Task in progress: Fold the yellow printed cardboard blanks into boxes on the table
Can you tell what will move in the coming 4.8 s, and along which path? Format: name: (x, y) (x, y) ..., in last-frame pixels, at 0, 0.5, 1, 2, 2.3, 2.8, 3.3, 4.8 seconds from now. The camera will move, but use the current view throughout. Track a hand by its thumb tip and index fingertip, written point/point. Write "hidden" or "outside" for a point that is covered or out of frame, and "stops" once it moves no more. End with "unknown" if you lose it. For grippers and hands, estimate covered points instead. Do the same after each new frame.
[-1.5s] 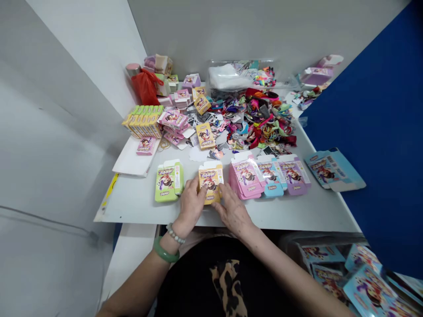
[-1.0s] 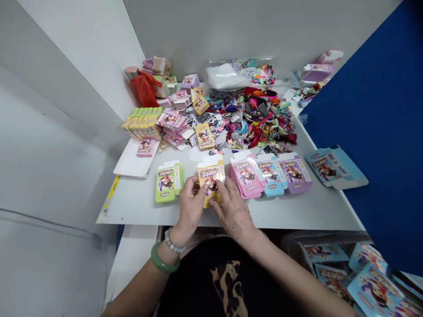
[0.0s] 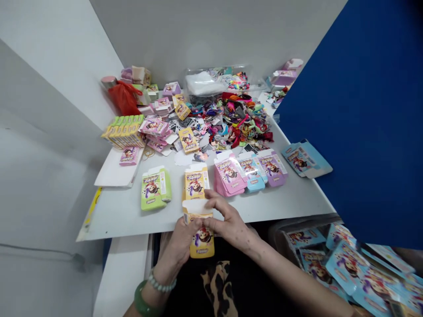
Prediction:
yellow printed cardboard box: (201, 232) (205, 222) (209, 235) (217, 245) (218, 243) (216, 243) (215, 241) (202, 230)
left hand: (202, 218)/(207, 212) (195, 211)/(187, 199) (200, 227)/(196, 217) (211, 231)/(210, 217) (213, 231)/(210, 213) (211, 231)/(209, 216) (210, 230)/(209, 213) (185, 206)/(188, 202)
right hand: (201, 221)/(204, 214) (207, 211)/(206, 197) (210, 226)/(207, 215) (209, 224)/(208, 228) (213, 219)/(211, 227) (217, 226)/(206, 225) (217, 225)/(207, 223) (204, 222)/(199, 203)

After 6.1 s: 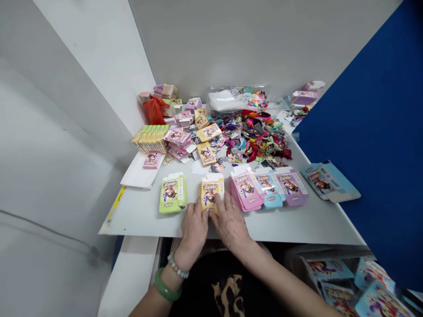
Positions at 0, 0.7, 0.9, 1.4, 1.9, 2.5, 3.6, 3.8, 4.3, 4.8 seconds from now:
yellow printed cardboard box: (211, 194) (210, 221) (210, 229) (210, 230) (217, 232) (219, 250) (219, 246) (221, 244) (223, 223) (197, 145)
left hand: (204, 210)/(202, 199) (213, 216)/(220, 213) (213, 221)/(226, 219) (208, 214)/(208, 211) (207, 223)/(199, 206) (216, 235)/(208, 230) (223, 237)/(220, 223) (221, 231)/(219, 225) (202, 212)/(200, 211) (204, 214)/(203, 213)
right hand: (213, 212)/(215, 196) (224, 220)/(211, 204) (220, 224)/(209, 217) (214, 218)/(210, 216) (219, 221)/(219, 204) (222, 236)/(221, 218) (227, 236)/(217, 241) (227, 232)/(218, 229) (222, 205)/(217, 197) (217, 200)/(211, 202)

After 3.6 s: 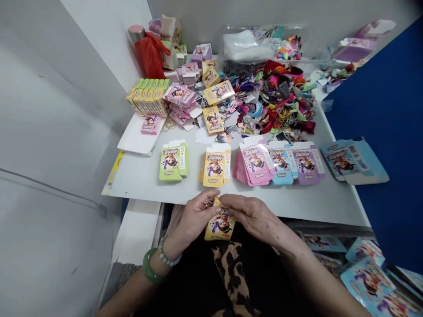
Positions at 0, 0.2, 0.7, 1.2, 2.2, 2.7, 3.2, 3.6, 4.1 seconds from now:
yellow printed cardboard box: (220, 221) (220, 220) (220, 196) (202, 111) stops
yellow printed cardboard box: (215, 167) (215, 167) (215, 167) (215, 167) (212, 165) (203, 197) (206, 214) (216, 198) (220, 208)
left hand: (222, 208)/(220, 194) (221, 203)/(219, 196) (201, 182)/(200, 181) (204, 185)/(202, 183) (202, 182)/(199, 171) (203, 191)/(216, 183) (209, 200)/(223, 192) (214, 189)/(210, 181) (212, 197)/(209, 184)
right hand: (227, 208)/(215, 212) (226, 204)/(217, 200) (224, 177)/(220, 168) (219, 171)/(212, 173) (215, 186)/(216, 171) (216, 192)/(213, 181) (214, 199)/(212, 197) (220, 188)/(217, 188) (220, 197)/(221, 189)

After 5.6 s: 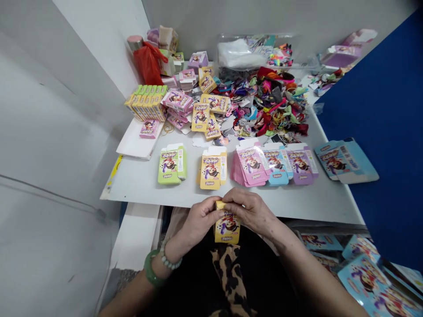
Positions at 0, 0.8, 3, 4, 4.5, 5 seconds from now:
yellow printed cardboard box: (212, 169) (212, 169) (217, 160) (231, 151) (245, 159) (227, 205)
left hand: (226, 211)/(227, 204) (224, 209)/(221, 207) (207, 172)/(201, 165) unknown
right hand: (224, 202)/(222, 208) (232, 210)/(219, 207) (232, 174)/(233, 157) (211, 171)/(218, 157) (221, 179)/(219, 164) (212, 188)/(217, 177)

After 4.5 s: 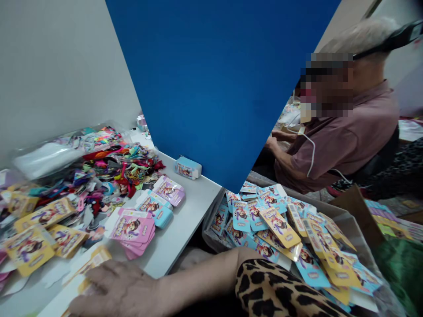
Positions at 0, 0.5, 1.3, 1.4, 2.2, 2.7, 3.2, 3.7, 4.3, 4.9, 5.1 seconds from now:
yellow printed cardboard box: (76, 291) outside outside outside outside outside outside outside (45, 222) outside outside
right hand: outside/(77, 308) outside outside/(114, 297) outside/(115, 303) outside outside outside outside (13, 266)/(20, 251) (112, 289)/(104, 291) (118, 295)/(106, 283)

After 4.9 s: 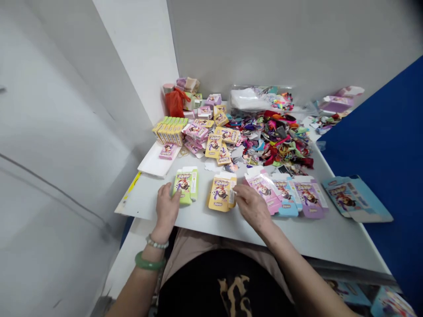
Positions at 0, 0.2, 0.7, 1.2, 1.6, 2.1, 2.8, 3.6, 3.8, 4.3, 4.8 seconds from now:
yellow printed cardboard box: (221, 193) (221, 193) (223, 190) (216, 211) (221, 234) (223, 237) (228, 220) (225, 247) (225, 244) (229, 251) (227, 240)
left hand: (178, 190)/(172, 184) (188, 192)/(184, 185) (215, 201)/(214, 193) (217, 201)/(222, 202) (218, 222)/(230, 220) (225, 225)/(236, 229) (224, 215)/(218, 205) (226, 235)/(217, 233) (227, 230)/(218, 224) (228, 237)/(232, 233) (229, 229)/(230, 226)
right hand: (237, 197)/(230, 192) (232, 203)/(230, 188) (224, 205)/(226, 190) (228, 212)/(225, 212) (228, 229)/(217, 218) (229, 226)/(231, 226) (230, 216)/(229, 209) (229, 235)/(234, 232) (232, 229)/(230, 219) (237, 233)/(235, 241) (234, 226)/(225, 224)

